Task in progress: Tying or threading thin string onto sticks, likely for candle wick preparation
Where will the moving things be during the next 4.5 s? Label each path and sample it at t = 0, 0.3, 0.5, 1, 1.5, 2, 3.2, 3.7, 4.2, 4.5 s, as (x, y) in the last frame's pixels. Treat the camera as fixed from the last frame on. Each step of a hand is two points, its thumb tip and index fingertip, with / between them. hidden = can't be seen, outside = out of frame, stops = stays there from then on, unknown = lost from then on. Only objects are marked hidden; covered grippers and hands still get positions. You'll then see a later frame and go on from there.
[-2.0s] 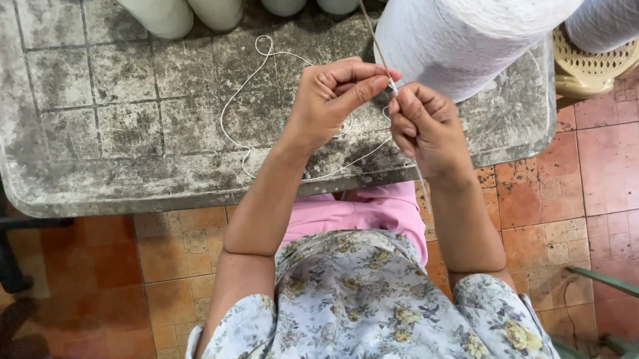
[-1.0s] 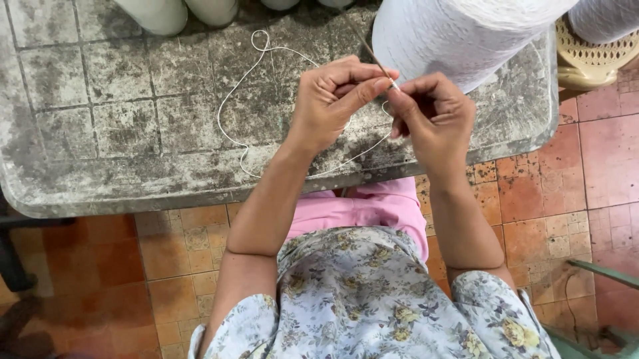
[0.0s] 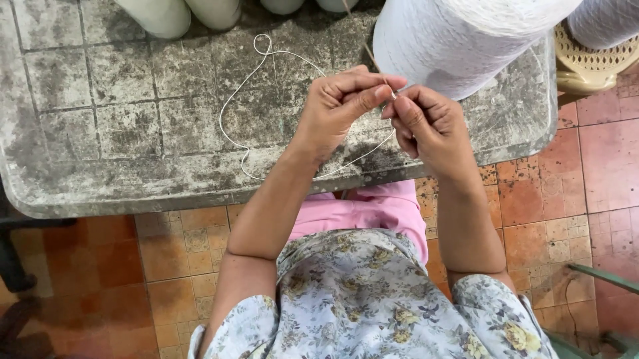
thin wooden stick: (391, 93) (393, 94) (395, 98) (400, 97) (401, 84) (401, 97) (406, 108) (408, 101) (411, 99) (404, 102)
left hand: (389, 96)/(396, 81) (390, 94)/(394, 82) (394, 97)/(385, 94) (392, 92)/(402, 76) (396, 92)/(402, 77) (400, 88)/(402, 75) (400, 96)/(409, 82) (406, 88)/(409, 80) (400, 82)/(398, 71) (400, 85)/(396, 73)
right hand: (399, 101)/(387, 116) (399, 103)/(388, 123) (400, 105)/(390, 128) (413, 103)/(399, 125) (410, 89)/(406, 87) (409, 97)/(391, 108) (410, 103)/(395, 125) (410, 98)/(403, 112) (404, 95)/(398, 98) (401, 100)/(397, 97)

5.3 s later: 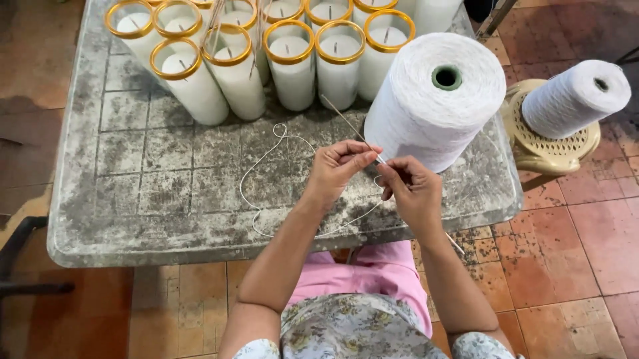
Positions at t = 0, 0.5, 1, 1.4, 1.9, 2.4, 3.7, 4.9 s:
length of thin white string: (241, 186) (236, 199) (234, 203) (233, 206) (233, 208) (236, 206) (244, 199) (252, 190)
right hand: (378, 165)/(381, 173) (378, 164)/(387, 163) (389, 166)/(385, 169) (391, 163)/(384, 175) (386, 159)/(379, 168) (382, 164)/(384, 167) (391, 160)/(382, 173) (390, 163)/(381, 179)

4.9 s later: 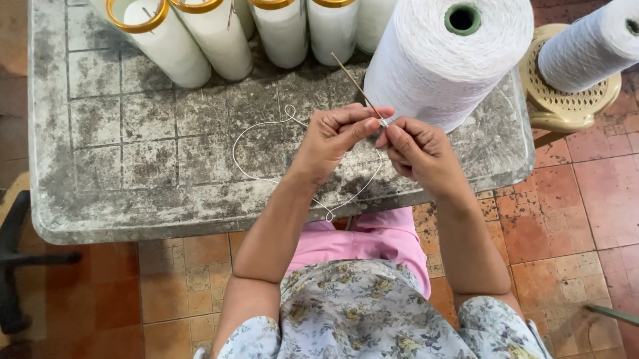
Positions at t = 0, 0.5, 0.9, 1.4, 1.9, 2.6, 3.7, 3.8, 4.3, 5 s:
thin wooden stick: (401, 149) (397, 153) (402, 155) (404, 152) (410, 140) (406, 150) (407, 149) (408, 151) (399, 157) (400, 166)
left hand: (385, 120)/(389, 107) (382, 120)/(385, 113) (375, 128)/(377, 103) (380, 131)/(377, 109) (381, 123)/(386, 111) (379, 120)/(386, 113) (383, 118)/(391, 108) (383, 118)/(392, 110) (386, 119)/(381, 117) (383, 133)/(377, 123)
right hand: (393, 126)/(383, 145) (388, 127)/(380, 148) (389, 130)/(382, 152) (388, 131)/(379, 152) (381, 123)/(383, 121) (391, 125)/(385, 137) (395, 131)/(382, 136) (395, 131)/(382, 135) (391, 132)/(378, 149) (387, 137)/(378, 158)

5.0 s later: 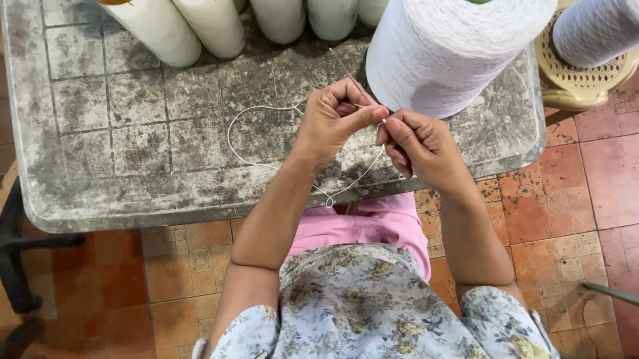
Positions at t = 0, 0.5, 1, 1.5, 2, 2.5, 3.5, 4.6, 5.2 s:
thin wooden stick: (403, 152) (405, 150) (407, 149) (408, 146) (411, 139) (409, 148) (412, 166) (413, 166) (415, 156)
length of thin white string: (235, 153) (238, 156) (238, 158) (239, 159) (244, 159) (246, 162) (246, 166) stops
left hand: (385, 116)/(379, 104) (388, 110)/(375, 104) (382, 104)/(392, 99) (383, 97)/(393, 92) (385, 92)/(387, 88) (390, 99)/(389, 92) (383, 120)/(384, 112) (378, 115)/(383, 104) (381, 112)/(385, 102)
right hand: (390, 120)/(380, 142) (394, 122)/(384, 147) (398, 120)/(388, 143) (402, 112)/(391, 133) (397, 105)/(389, 119) (395, 111)/(383, 125) (391, 128)/(382, 146) (390, 130)/(387, 151) (398, 112)/(391, 131)

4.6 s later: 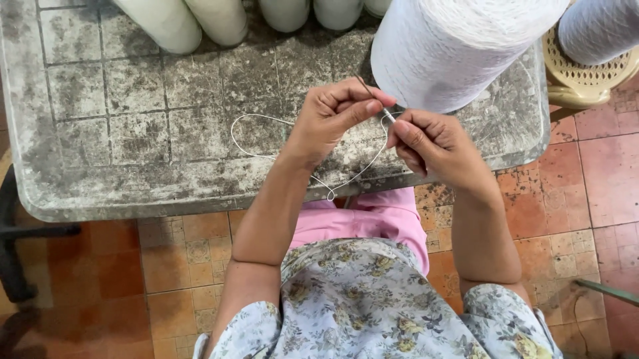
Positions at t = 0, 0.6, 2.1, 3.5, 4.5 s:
thin wooden stick: (420, 159) (423, 149) (426, 146) (421, 149) (421, 162)
length of thin white string: (250, 154) (254, 155) (276, 173) (342, 195) (346, 195)
left hand: (387, 105)/(392, 94) (390, 102)/(395, 92) (390, 91)/(393, 82) (385, 93)/(397, 80) (385, 101)/(392, 91)
right hand: (398, 122)/(393, 143) (406, 103)/(398, 123) (403, 101)/(394, 113) (397, 102)/(389, 111) (399, 103)/(392, 125)

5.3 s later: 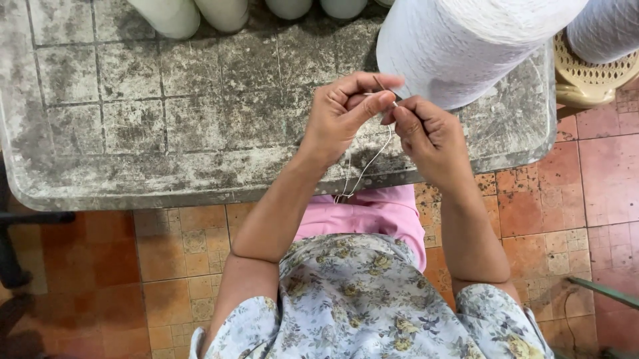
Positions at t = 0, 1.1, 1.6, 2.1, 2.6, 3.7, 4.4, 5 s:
thin wooden stick: (424, 163) (442, 156) (444, 159) (437, 161) (448, 162) (469, 140) (481, 150) (441, 137)
length of thin white string: (350, 193) (352, 193) (352, 193) (355, 196) (361, 196) (363, 164) (380, 158) (370, 154)
left hand: (387, 97)/(389, 85) (387, 108)/(390, 72) (398, 111)/(400, 100) (390, 100)/(399, 92) (407, 95)/(409, 82) (407, 104)/(416, 99) (405, 118)/(393, 115) (391, 100)/(389, 79)
right hand: (401, 109)/(388, 121) (405, 111)/(396, 134) (391, 115)/(389, 120) (404, 111)/(388, 121) (410, 104)/(407, 106) (415, 92)/(430, 95) (405, 122)/(417, 123) (398, 85)/(401, 83)

